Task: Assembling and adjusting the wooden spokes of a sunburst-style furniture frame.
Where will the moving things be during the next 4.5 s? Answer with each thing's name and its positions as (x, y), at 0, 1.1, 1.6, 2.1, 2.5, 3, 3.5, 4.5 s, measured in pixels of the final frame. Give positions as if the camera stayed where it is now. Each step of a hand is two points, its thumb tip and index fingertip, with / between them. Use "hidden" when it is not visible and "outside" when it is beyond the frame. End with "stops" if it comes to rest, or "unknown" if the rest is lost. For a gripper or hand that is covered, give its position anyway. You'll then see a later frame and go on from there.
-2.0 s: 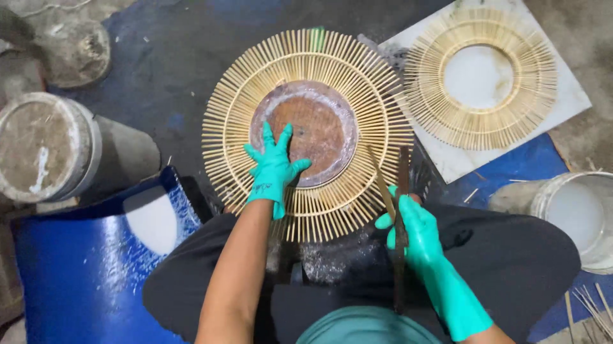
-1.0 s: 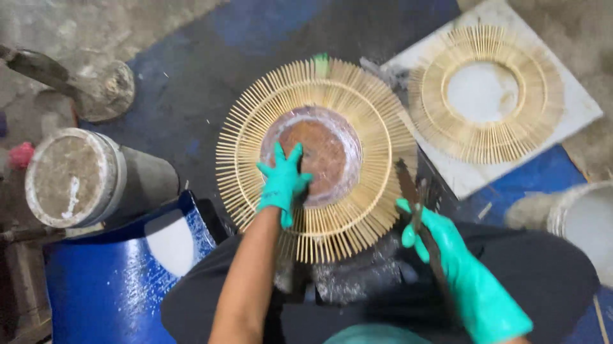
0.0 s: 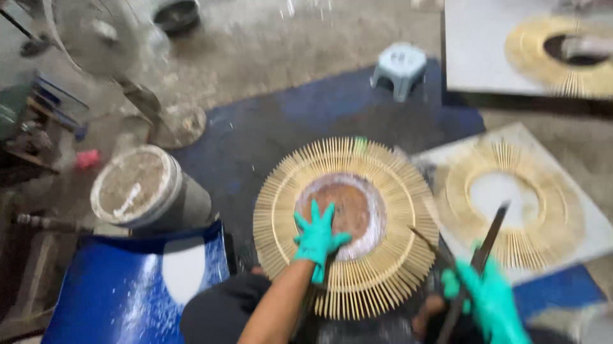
large sunburst spoke frame with wooden center disc: (345, 224) (346, 216) (340, 212) (345, 222) (347, 228) (346, 226) (346, 222) (343, 220)
long dark metal knife: (473, 275) (471, 239) (443, 323) (446, 322) (438, 299) (494, 266) (473, 246) (478, 266)
thin flat bamboo stick: (443, 256) (457, 248) (426, 292) (434, 298) (446, 280) (459, 258) (458, 256) (478, 255)
left hand: (349, 241)/(332, 206) (349, 245)/(335, 206) (352, 236)/(330, 203) (350, 243)/(332, 207) (340, 249)/(333, 212) (348, 248)/(334, 210) stops
right hand: (459, 264)/(474, 246) (452, 243)/(466, 245) (435, 290)/(422, 301) (440, 293)/(425, 299) (441, 293)/(429, 298) (473, 262)/(493, 247) (455, 251)/(467, 257) (461, 251)/(469, 254)

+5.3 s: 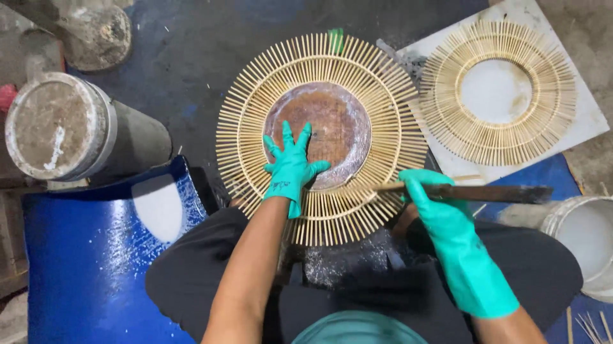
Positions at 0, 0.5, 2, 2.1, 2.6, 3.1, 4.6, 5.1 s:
long dark metal knife: (465, 193) (490, 151) (467, 189) (463, 191) (498, 150) (479, 149) (493, 141) (470, 132)
thin flat bamboo stick: (402, 185) (451, 160) (397, 187) (403, 178) (450, 156) (455, 163) (458, 142) (450, 145)
left hand: (329, 170)/(309, 127) (327, 172)/(308, 130) (328, 173)/(308, 129) (328, 173)/(308, 129) (321, 173)/(305, 133) (314, 177)/(307, 133) (319, 168)/(310, 136) (321, 168)/(305, 131)
right hand: (413, 186)/(410, 177) (448, 160)/(454, 166) (415, 178)/(412, 172) (415, 181)/(412, 174) (448, 157)/(450, 162) (449, 158)/(459, 165) (464, 148)/(493, 122) (448, 146)/(478, 117)

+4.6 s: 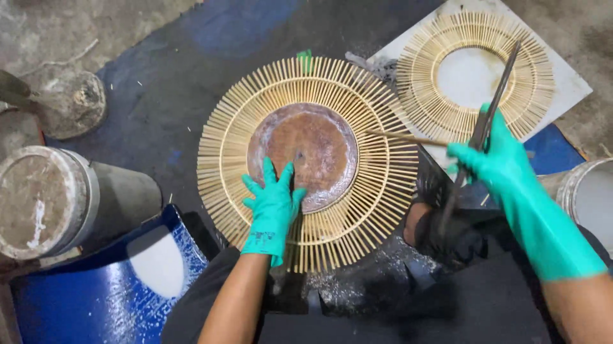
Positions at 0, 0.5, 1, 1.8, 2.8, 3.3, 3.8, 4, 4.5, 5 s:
large sunburst spoke frame with wooden center disc: (306, 161) (310, 155) (309, 156) (310, 154) (309, 152) (309, 153) (311, 158) (306, 154) (308, 153) (312, 150)
long dark metal knife: (482, 136) (457, 128) (450, 148) (452, 144) (481, 112) (461, 137) (458, 138) (471, 147) (431, 258) (440, 247)
thin flat bamboo stick: (445, 143) (439, 145) (436, 162) (440, 154) (453, 131) (439, 155) (442, 153) (436, 140) (419, 223) (418, 206)
left hand: (309, 194)/(293, 163) (310, 194)/(288, 159) (295, 197)/(284, 160) (310, 201)/(275, 160) (297, 195)/(277, 160) (307, 195)/(273, 154) (307, 199)/(274, 157) (312, 193)/(272, 155) (317, 187)/(275, 152) (301, 194)/(281, 157)
right hand: (453, 149)/(477, 115) (437, 147)/(462, 111) (436, 161)/(446, 136) (437, 155)/(444, 136) (450, 131)/(455, 132) (438, 155)/(445, 158) (440, 151)/(449, 152) (450, 150)/(455, 143) (425, 231)/(410, 225) (434, 213)/(423, 209)

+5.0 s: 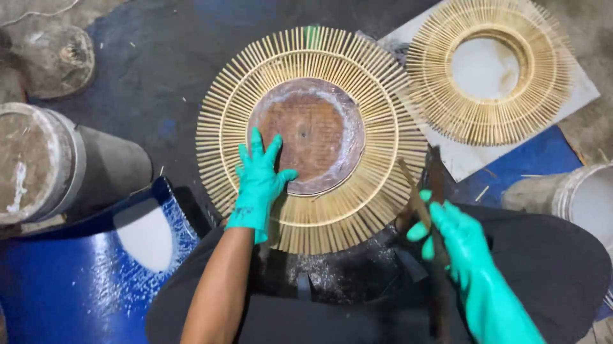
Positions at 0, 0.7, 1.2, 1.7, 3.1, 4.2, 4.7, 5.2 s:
long dark metal knife: (438, 244) (466, 141) (432, 245) (474, 136) (479, 200) (460, 139) (456, 138) (485, 154)
thin flat bamboo stick: (418, 201) (451, 150) (421, 223) (455, 145) (410, 185) (441, 158) (437, 156) (415, 154)
right hand: (435, 209)/(422, 205) (445, 147)/(460, 135) (419, 223)/(402, 217) (449, 150)/(476, 119) (417, 186)/(417, 170) (434, 155)/(452, 160) (433, 151)/(449, 159) (439, 141)/(437, 139)

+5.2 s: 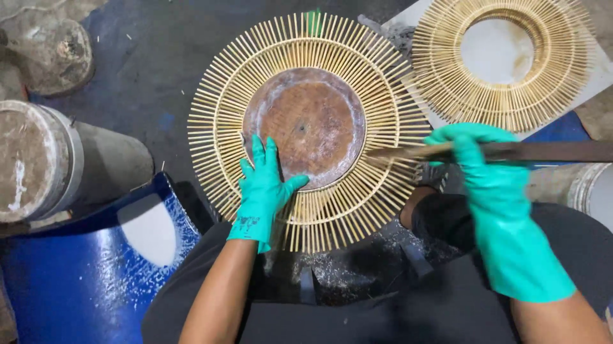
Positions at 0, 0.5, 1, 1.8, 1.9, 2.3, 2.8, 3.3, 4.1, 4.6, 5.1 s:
large sunburst spoke frame with wooden center disc: (307, 131) (314, 127) (314, 133) (311, 130) (311, 139) (316, 137) (316, 137) (312, 139) stops
long dark metal knife: (498, 153) (499, 154) (521, 125) (492, 140) (494, 148) (510, 128) (479, 138) (444, 255) (447, 240) (502, 151) (477, 131)
thin flat bamboo stick: (421, 152) (420, 152) (466, 134) (385, 154) (388, 170) (468, 143) (455, 156) (434, 225) (451, 216) (454, 145) (459, 146)
left hand: (304, 178)/(269, 137) (298, 177)/(273, 136) (307, 192)/(276, 143) (301, 190)/(275, 144) (300, 189)/(275, 145) (297, 187)/(278, 146) (303, 189)/(276, 145) (303, 186)/(276, 142) (301, 181)/(275, 141) (304, 179)/(277, 141) (305, 187)/(277, 141)
right hand: (447, 138)/(446, 135) (443, 144)/(440, 139) (474, 130)/(477, 134) (436, 142)/(435, 146) (434, 147)/(432, 148) (471, 135)/(474, 141) (452, 147)/(460, 152) (434, 219)/(415, 219) (440, 204)/(417, 210) (480, 153)/(496, 130) (457, 145)/(488, 110)

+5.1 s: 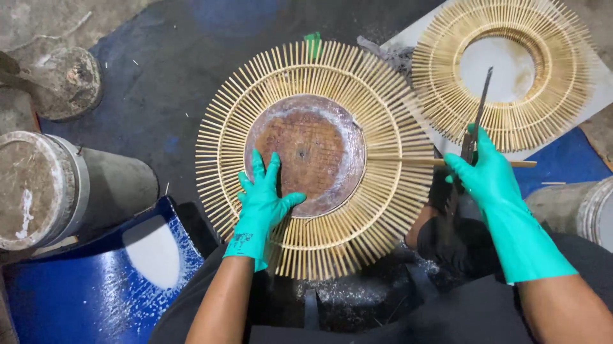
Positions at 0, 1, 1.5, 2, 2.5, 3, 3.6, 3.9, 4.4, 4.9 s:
large sunburst spoke frame with wooden center disc: (311, 158) (305, 161) (310, 160) (310, 159) (307, 152) (303, 152) (298, 158) (293, 158) (287, 155) (307, 161)
long dark metal knife: (469, 145) (432, 266) (489, 221) (462, 175) (477, 197) (456, 215) outside outside outside hidden
thin flat bamboo stick: (452, 161) (433, 260) (438, 216) (443, 181) (414, 181) (404, 211) outside outside (591, 204) hidden
left hand: (303, 201)/(276, 157) (306, 195)/(273, 159) (297, 192)/(276, 162) (311, 197)/(273, 162) (311, 195)/(273, 163) (310, 196)/(273, 163) (295, 203)/(268, 173) (279, 206)/(255, 185) (215, 219)/(223, 216) (223, 214)/(230, 209)
right hand: (450, 159)/(479, 125) (426, 235)/(410, 224) (477, 198)/(476, 181) (437, 177)/(470, 151) (444, 180)/(443, 164) (402, 205)/(400, 192) outside outside outside (535, 114)/(511, 135)

